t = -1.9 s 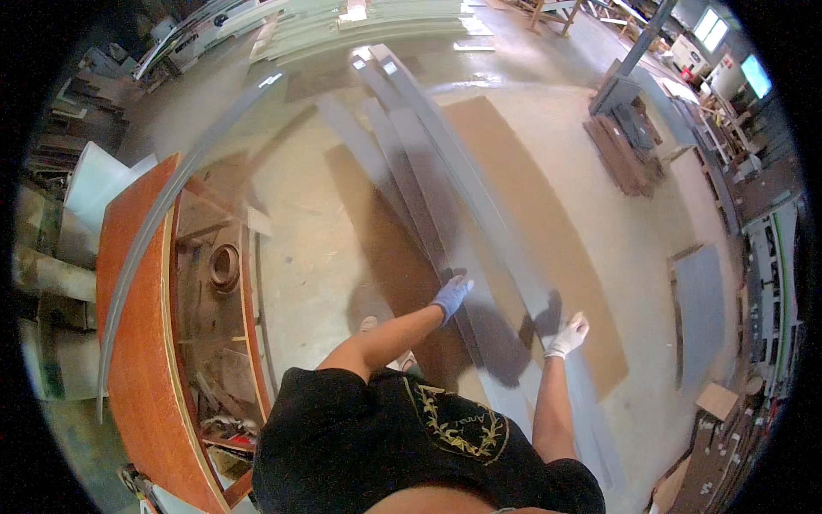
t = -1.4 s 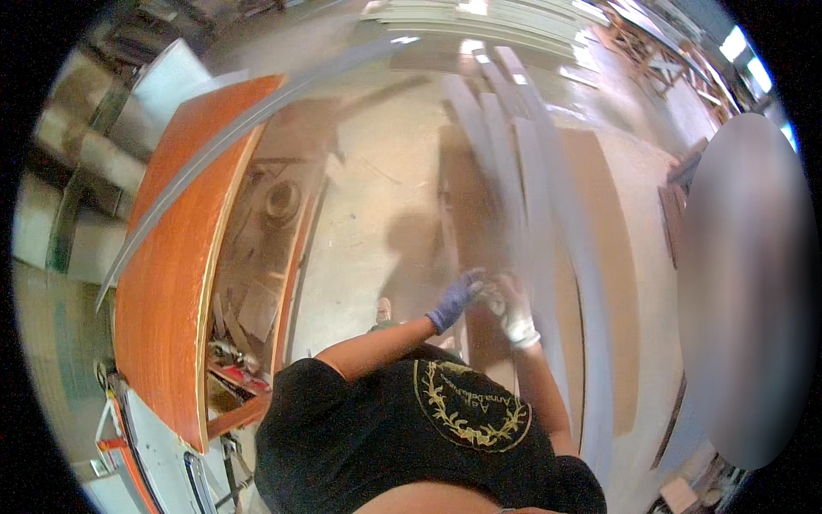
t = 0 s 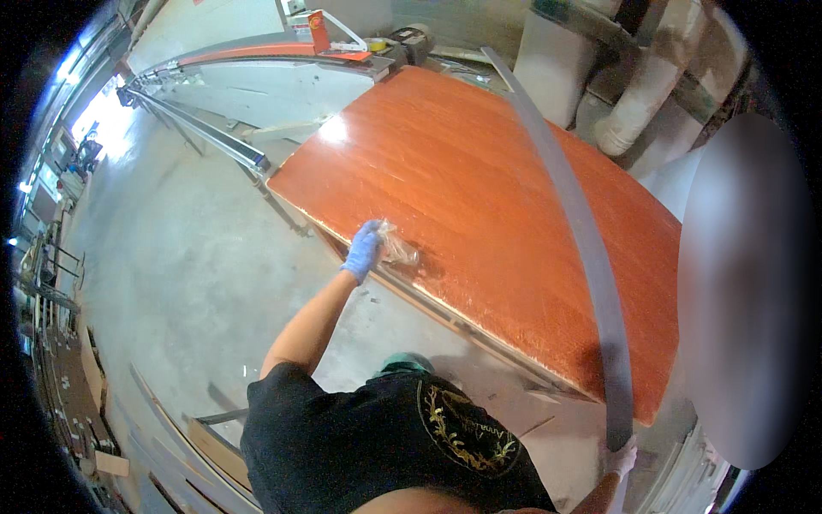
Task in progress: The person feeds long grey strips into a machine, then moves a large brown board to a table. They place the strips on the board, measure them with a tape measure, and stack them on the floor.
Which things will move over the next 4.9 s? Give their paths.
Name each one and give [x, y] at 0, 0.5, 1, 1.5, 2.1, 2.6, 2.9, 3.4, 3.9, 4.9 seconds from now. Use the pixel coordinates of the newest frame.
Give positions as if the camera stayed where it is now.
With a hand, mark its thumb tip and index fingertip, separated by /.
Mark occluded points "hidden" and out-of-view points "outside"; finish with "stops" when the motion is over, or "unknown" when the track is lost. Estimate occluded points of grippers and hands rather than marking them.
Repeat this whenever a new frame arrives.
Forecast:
wide long grey strip: [593, 257] [573, 230] [566, 189] [561, 194] [546, 187] [508, 246] [486, 303] [535, 317] [581, 300] [627, 316]
narrow long grey strip: hidden hidden hidden hidden hidden hidden hidden [476, 271] [478, 254] [564, 313]
crumpled clear tape scrap: [397, 247] [357, 168] [351, 70] [351, 71] [377, 78] [408, 261] [413, 327] [455, 341] [486, 360] [544, 366]
black-handled utility knife: hidden hidden hidden [356, 56] [374, 61] [416, 315] [340, 491] [414, 498] [512, 474] [590, 498]
left hand: [385, 228]/[391, 222] [350, 153]/[334, 136] [348, 63]/[347, 52] [353, 62]/[356, 54] [377, 65]/[381, 69] [399, 272]/[432, 271] [416, 333]/[425, 336] [461, 332]/[461, 336] [486, 352]/[482, 354] [533, 368]/[552, 353]
right hand: [600, 450]/[638, 435] [520, 423]/[564, 434] [463, 338]/[497, 320] [471, 306]/[501, 305] [469, 279]/[496, 280] [384, 305]/[402, 313] [334, 469]/[334, 482] [411, 485]/[419, 490] [509, 464]/[512, 467] [605, 482]/[608, 477]

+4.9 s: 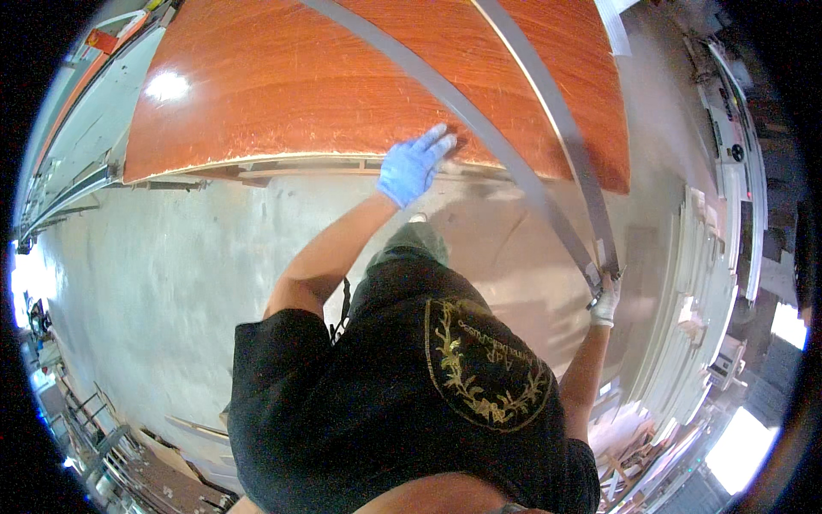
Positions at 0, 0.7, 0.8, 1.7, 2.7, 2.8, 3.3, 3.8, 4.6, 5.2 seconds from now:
wide long grey strip: [539, 77] [531, 63] [527, 60] [467, 21] [468, 44] [471, 45] [499, 56] [507, 69] [520, 74] [513, 64]
narrow long grey strip: [450, 96] [447, 84] [441, 74] [434, 49] [461, 66] [464, 67] [480, 79] [480, 79] [480, 79] [450, 77]
crumpled clear tape scrap: [444, 159] [491, 166] [482, 127] [554, 107] [514, 90] [517, 93] [586, 148] [609, 189] [611, 192] [553, 140]
black-handled utility knife: [598, 296] [604, 291] [604, 292] [625, 256] [618, 214] [616, 213] [613, 205] [609, 210] [595, 213] [617, 187]
left hand: [434, 168]/[446, 140] [481, 158]/[489, 128] [472, 122]/[472, 93] [548, 97]/[544, 89] [497, 88]/[498, 65] [502, 90]/[498, 67] [583, 143]/[593, 126] [606, 184]/[617, 173] [607, 186]/[620, 176] [545, 140]/[548, 118]
right hand: [606, 272]/[608, 265] [614, 269]/[614, 263] [612, 272]/[611, 267] [620, 245]/[620, 236] [617, 220]/[617, 221] [616, 221]/[617, 220] [616, 215]/[618, 213] [611, 218]/[614, 216] [592, 217]/[595, 216] [608, 194]/[617, 177]

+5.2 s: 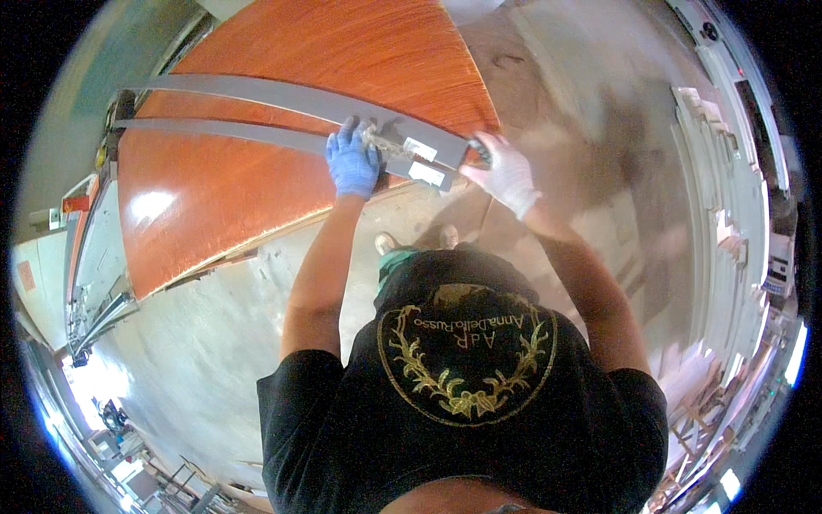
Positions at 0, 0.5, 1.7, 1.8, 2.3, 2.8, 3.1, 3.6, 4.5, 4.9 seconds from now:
wide long grey strip: [303, 100] [316, 106] [324, 121] [324, 121] [324, 122] [298, 102] [278, 98] [258, 90] [203, 115] [183, 112]
narrow long grey strip: [283, 137] [283, 156] stops
crumpled clear tape scrap: [384, 141] [393, 177] [425, 161] [425, 161] [426, 162] [437, 163] [499, 180] [314, 235] [196, 301] [135, 253]
black-handled utility knife: [480, 150] [495, 167] [514, 196] [512, 194] [507, 193] [542, 194] [511, 123] [349, 109] [300, 140] [217, 113]
left hand: [374, 147]/[366, 123] [388, 167]/[385, 137] [410, 155]/[406, 132] [411, 155]/[407, 130] [412, 157]/[406, 133] [420, 154]/[413, 130] [486, 183]/[482, 163] [306, 243]/[300, 228] [195, 302]/[189, 305] [134, 262]/[128, 252]
right hand: [467, 166]/[477, 137] [483, 195]/[485, 172] [519, 203]/[524, 200] [518, 202]/[524, 199] [514, 204]/[521, 201] [539, 207]/[542, 209] [506, 138]/[508, 135] [349, 132]/[354, 96] [303, 151]/[313, 139] [218, 118]/[226, 108]

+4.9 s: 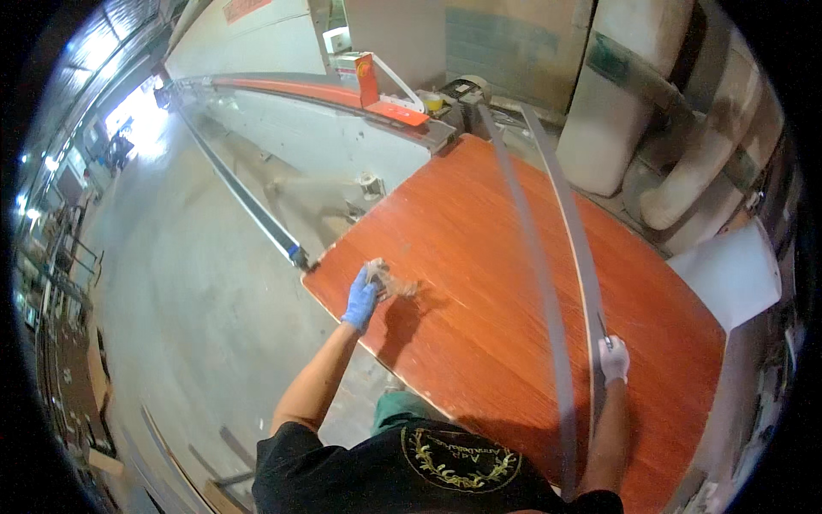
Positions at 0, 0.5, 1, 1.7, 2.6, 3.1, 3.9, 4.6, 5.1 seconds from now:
wide long grey strip: [588, 283] [501, 203] [437, 133] [437, 133] [437, 133] [537, 255] [495, 452] outside outside
narrow long grey strip: [548, 296] [544, 240] [509, 220] [412, 173] [412, 173] [519, 250] [494, 469] outside outside
crumpled clear tape scrap: [390, 280] [399, 213] [402, 212] [375, 219] [375, 206] hidden hidden hidden hidden
black-handled utility knife: [606, 338] [511, 223] [400, 114] [399, 114] [399, 114] [399, 114] hidden hidden hidden
left hand: [378, 285]/[382, 261] [390, 211]/[394, 209] [393, 213]/[399, 211] [380, 205]/[379, 202] [384, 211]/[369, 208] [393, 215]/[379, 203] [456, 345]/[494, 322] [490, 435]/[518, 471] outside
right hand: [602, 341]/[608, 340] [506, 228]/[516, 214] [406, 127]/[413, 108] [379, 212]/[373, 208] [370, 202]/[374, 204] [531, 311]/[571, 292] [465, 453]/[520, 437] outside outside

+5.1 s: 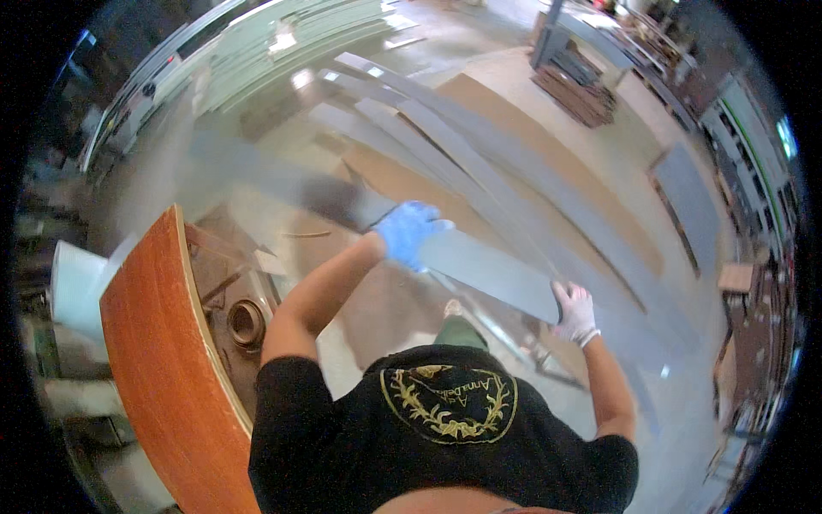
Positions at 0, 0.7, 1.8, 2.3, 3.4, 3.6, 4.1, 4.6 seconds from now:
wide long grey strip: [469, 260] [508, 226] [438, 205] stops
narrow long grey strip: [465, 267] [519, 210] hidden hidden [471, 117] stops
cart with large brown board top: [507, 199] [507, 199] [507, 199] [480, 174] [514, 161] [534, 167] [582, 219] [616, 302]
left hand: [424, 268]/[448, 225] [498, 222]/[507, 191] [266, 167]/[268, 164] [301, 77]/[308, 73] [479, 112]/[483, 103] [506, 115]/[511, 109] [561, 151]/[565, 146] [609, 217]/[611, 209]
right hand: [553, 328]/[557, 281] [556, 275]/[567, 251] [383, 192]/[405, 184] [368, 183]/[374, 205] [385, 171]/[377, 185] [409, 164]/[394, 178] [470, 180]/[449, 194] [525, 266]/[505, 275]

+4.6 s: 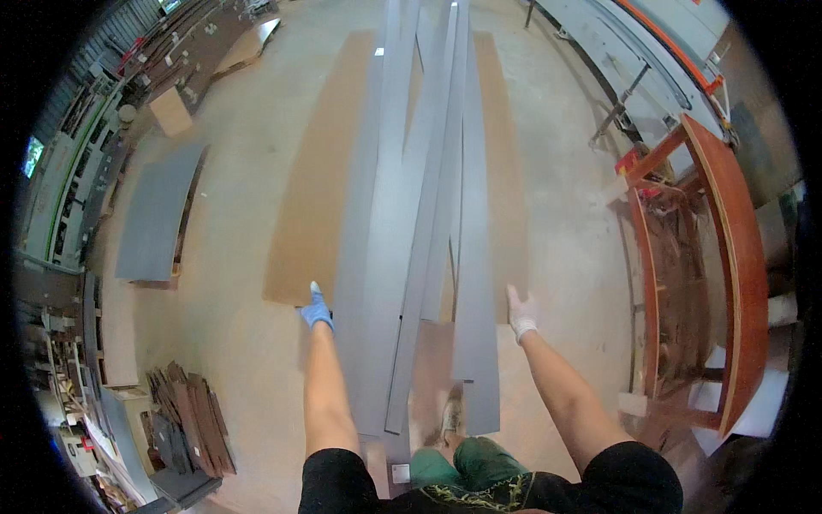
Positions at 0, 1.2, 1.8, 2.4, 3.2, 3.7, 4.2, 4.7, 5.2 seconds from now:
cart with large brown board top: [405, 173] [438, 21] outside outside outside outside outside outside outside
left hand: [316, 279]/[295, 288] [382, 37]/[369, 46] outside/[396, 6] outside outside outside outside stops
right hand: [511, 283]/[524, 289] [488, 37]/[501, 50] [490, 4]/[499, 14] outside outside outside outside outside outside

